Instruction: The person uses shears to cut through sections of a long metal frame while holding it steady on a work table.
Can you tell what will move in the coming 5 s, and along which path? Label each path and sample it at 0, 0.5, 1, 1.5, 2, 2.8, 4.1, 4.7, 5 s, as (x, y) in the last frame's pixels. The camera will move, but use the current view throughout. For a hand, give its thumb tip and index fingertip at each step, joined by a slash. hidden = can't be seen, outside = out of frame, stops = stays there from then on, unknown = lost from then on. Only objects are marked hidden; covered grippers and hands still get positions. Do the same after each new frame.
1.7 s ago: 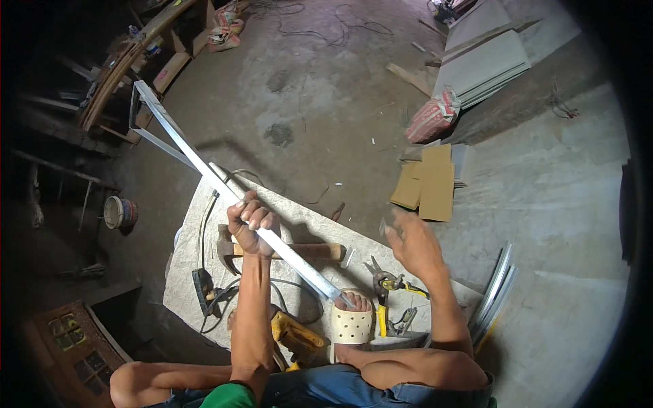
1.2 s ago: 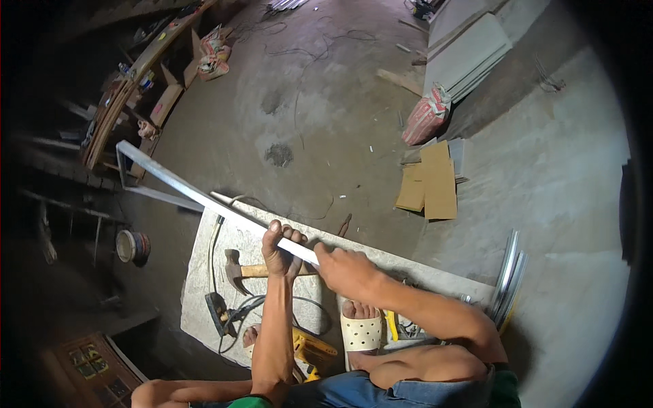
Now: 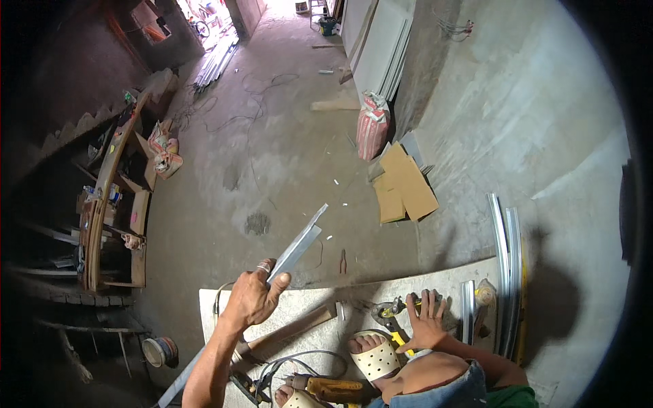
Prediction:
long silver metal frame: (278, 273) (300, 280) (307, 279) (296, 277) (296, 282) (286, 310) (341, 306) (343, 297) (334, 297)
yellow-handled metal shears: (393, 315) (394, 311) (390, 313) (375, 327) stops
short metal channel piece: (468, 311) (468, 311) (468, 311) (468, 311) (418, 237) (340, 258) (373, 260) (369, 270) (363, 269)
left hand: (291, 273)/(274, 269) (312, 286)/(298, 271) (309, 295)/(301, 285) (308, 287)/(300, 290) (302, 297)/(307, 292) (294, 329)/(299, 315) (356, 314)/(332, 285) (347, 305)/(331, 302) (343, 301)/(328, 300)
right hand: (400, 348)/(415, 294) (408, 333)/(416, 302) (389, 337)/(400, 315) (450, 319)/(476, 303) (417, 273)/(439, 243) (338, 269)/(346, 223) (361, 262)/(372, 234) (354, 276)/(363, 245) (354, 271)/(361, 243)

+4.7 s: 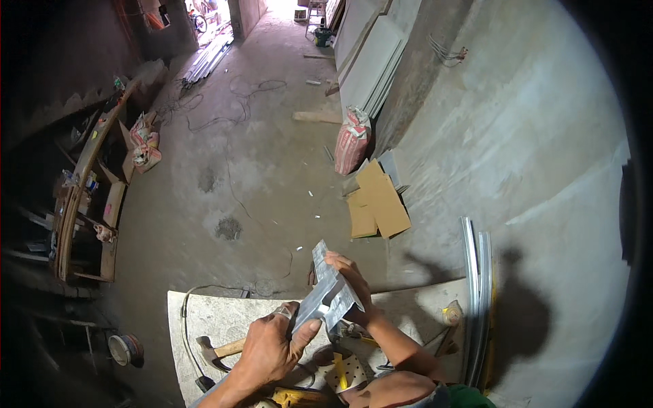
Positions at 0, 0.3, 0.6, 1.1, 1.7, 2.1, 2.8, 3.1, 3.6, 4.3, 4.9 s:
long silver metal frame: (309, 311) (301, 311) (306, 307) (303, 308) (286, 298) (267, 290) (281, 283) (291, 286) (301, 285) (310, 292) (316, 293)
yellow-handled metal shears: (342, 352) (342, 352) (342, 352) (342, 352) (342, 352) (342, 352) (354, 333) (367, 321) (358, 315) (363, 311) (367, 311)
short metal channel piece: (336, 287) (333, 285) (334, 281) (329, 283) (410, 299) (418, 343) stops
left hand: (313, 319)/(297, 315) (309, 315)/(295, 313) (314, 314)/(298, 318) (313, 314)/(291, 313) (289, 299)/(275, 314) (276, 289)/(261, 305) (288, 280)/(268, 302) (301, 282)/(285, 296) (311, 284)/(292, 300) (322, 291)/(304, 300) (336, 304)/(308, 298)
right hand: (321, 291)/(332, 261) (321, 286)/(330, 259) (325, 286)/(336, 256) (320, 287)/(331, 254) (410, 322)/(427, 295) (353, 356)/(385, 323) (359, 355)/(373, 337) (382, 346)/(377, 319) (379, 341)/(375, 310) (382, 336)/(380, 313) (383, 332)/(383, 311)

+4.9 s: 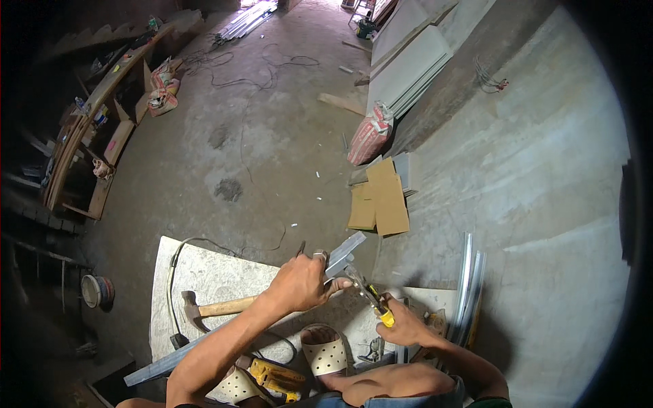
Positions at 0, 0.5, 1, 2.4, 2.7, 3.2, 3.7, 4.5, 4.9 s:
long silver metal frame: (331, 267) (264, 311) (301, 254) (303, 253) (299, 249) (296, 254) (269, 238) (213, 241) (199, 222)
yellow-handled metal shears: (372, 297) (374, 289) (353, 300) (341, 281) (335, 277) (328, 278) (334, 285) (285, 261) (241, 232)
left hand: (350, 282)/(319, 271) (325, 272)/(328, 253) (308, 254)/(301, 251) (313, 250)/(302, 253) (313, 244)/(297, 249) (312, 254)/(296, 267) (296, 246)/(282, 248) (247, 255)/(225, 248) (240, 237)/(219, 220)
right hand: (379, 322)/(382, 301) (377, 309)/(385, 299) (364, 329)/(367, 311) (350, 309)/(359, 295) (347, 308)/(354, 294) (340, 305)/(346, 292) (334, 313)/(340, 288) (302, 291)/(306, 255) (245, 256)/(246, 226)

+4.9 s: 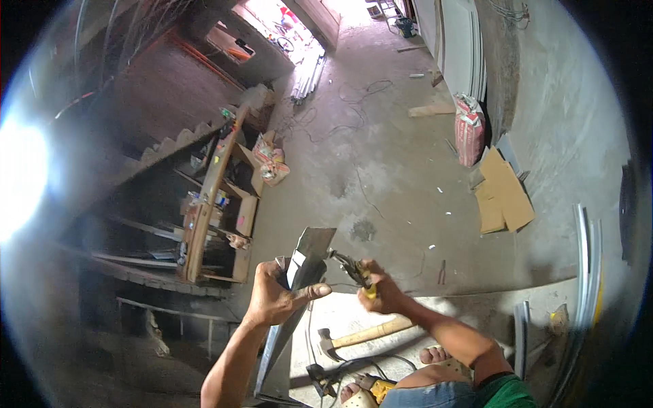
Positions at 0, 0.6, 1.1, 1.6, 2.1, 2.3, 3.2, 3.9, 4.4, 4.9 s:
long silver metal frame: (301, 277) (254, 284) (254, 285) (257, 284) (260, 285) (258, 281) (294, 276) (304, 300) (300, 291) (335, 302)
yellow-handled metal shears: (356, 273) (267, 295) (262, 295) (262, 278) (269, 272) (268, 270) (371, 246) (386, 272) (488, 270) (480, 320)
left hand: (330, 283)/(319, 273) (246, 248)/(245, 272) (243, 257)/(242, 278) (246, 258)/(245, 276) (250, 253)/(251, 274) (252, 246)/(252, 269) (293, 268)/(279, 282) (299, 316)/(300, 314) (315, 311)/(293, 297) (337, 309)/(325, 301)
right hand: (363, 292)/(359, 267) (259, 313)/(258, 284) (245, 312)/(250, 269) (229, 314)/(230, 270) (240, 310)/(247, 264) (246, 305)/(247, 274) (385, 251)/(391, 239) (401, 305)/(410, 297) (481, 292)/(475, 278) (479, 340)/(484, 331)

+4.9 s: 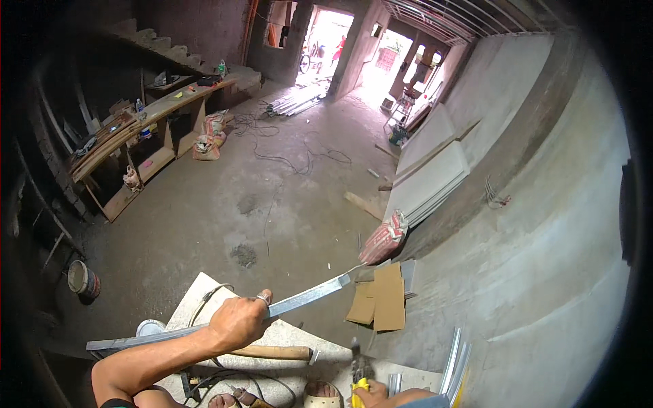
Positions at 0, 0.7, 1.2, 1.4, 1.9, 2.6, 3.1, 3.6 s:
long silver metal frame: (273, 309) (268, 307) (258, 310) (243, 292) (249, 300) (252, 296) (244, 295) (249, 303)
yellow-handled metal shears: (358, 375) (323, 361) (307, 367) (304, 364) (336, 360) (312, 370) (355, 356) (331, 379)
left hand: (275, 316)/(262, 303) (265, 311)/(255, 301) (249, 317)/(245, 305) (244, 297)/(238, 286) (232, 307)/(233, 298) (242, 303)/(237, 294) (233, 302)/(233, 291) (232, 306)/(234, 294)
right hand: (355, 391)/(359, 385) (326, 373)/(324, 375) (287, 379)/(295, 377) (295, 378)/(301, 374) (339, 381)/(337, 383) (317, 380)/(312, 382) (355, 369)/(351, 374) (318, 392)/(331, 390)

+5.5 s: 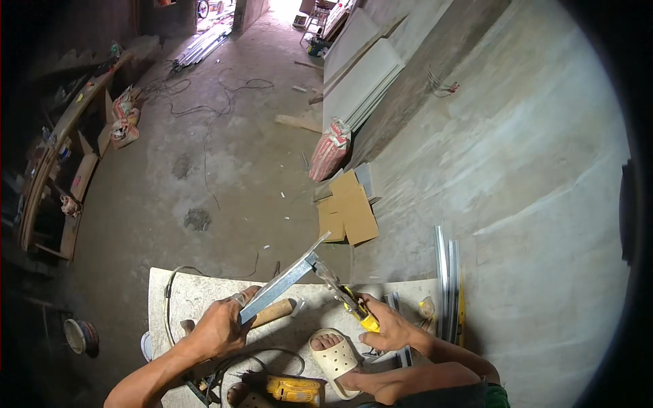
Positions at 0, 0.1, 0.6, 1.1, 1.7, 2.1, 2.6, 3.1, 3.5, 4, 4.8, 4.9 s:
long silver metal frame: (257, 303) (259, 301) (264, 297) (261, 296) (251, 313) (252, 323) (255, 329) (255, 330) (260, 337) (265, 354) (262, 362) (262, 362)
yellow-handled metal shears: (349, 299) (353, 298) (364, 301) (384, 296) (403, 227) (395, 232) (394, 237) (394, 240) (395, 252) (399, 267) (393, 278) (392, 278)
left hand: (247, 316)/(252, 289) (247, 315)/(253, 286) (255, 311)/(252, 275) (259, 303)/(255, 287) (264, 325)/(245, 325) (266, 333)/(248, 331) (270, 340)/(256, 333) (270, 342)/(256, 336) (273, 349)/(257, 345) (279, 363)/(265, 357) (276, 375)/(262, 371) (276, 374)/(262, 370)
right hand: (360, 334)/(354, 298) (365, 332)/(359, 296) (385, 337)/(389, 320) (414, 332)/(409, 308) (446, 207)/(430, 168) (443, 202)/(420, 172) (441, 205)/(417, 178) (440, 206)/(420, 185) (441, 233)/(417, 204) (450, 253)/(424, 244) (426, 267)/(399, 251) (425, 267)/(400, 251)

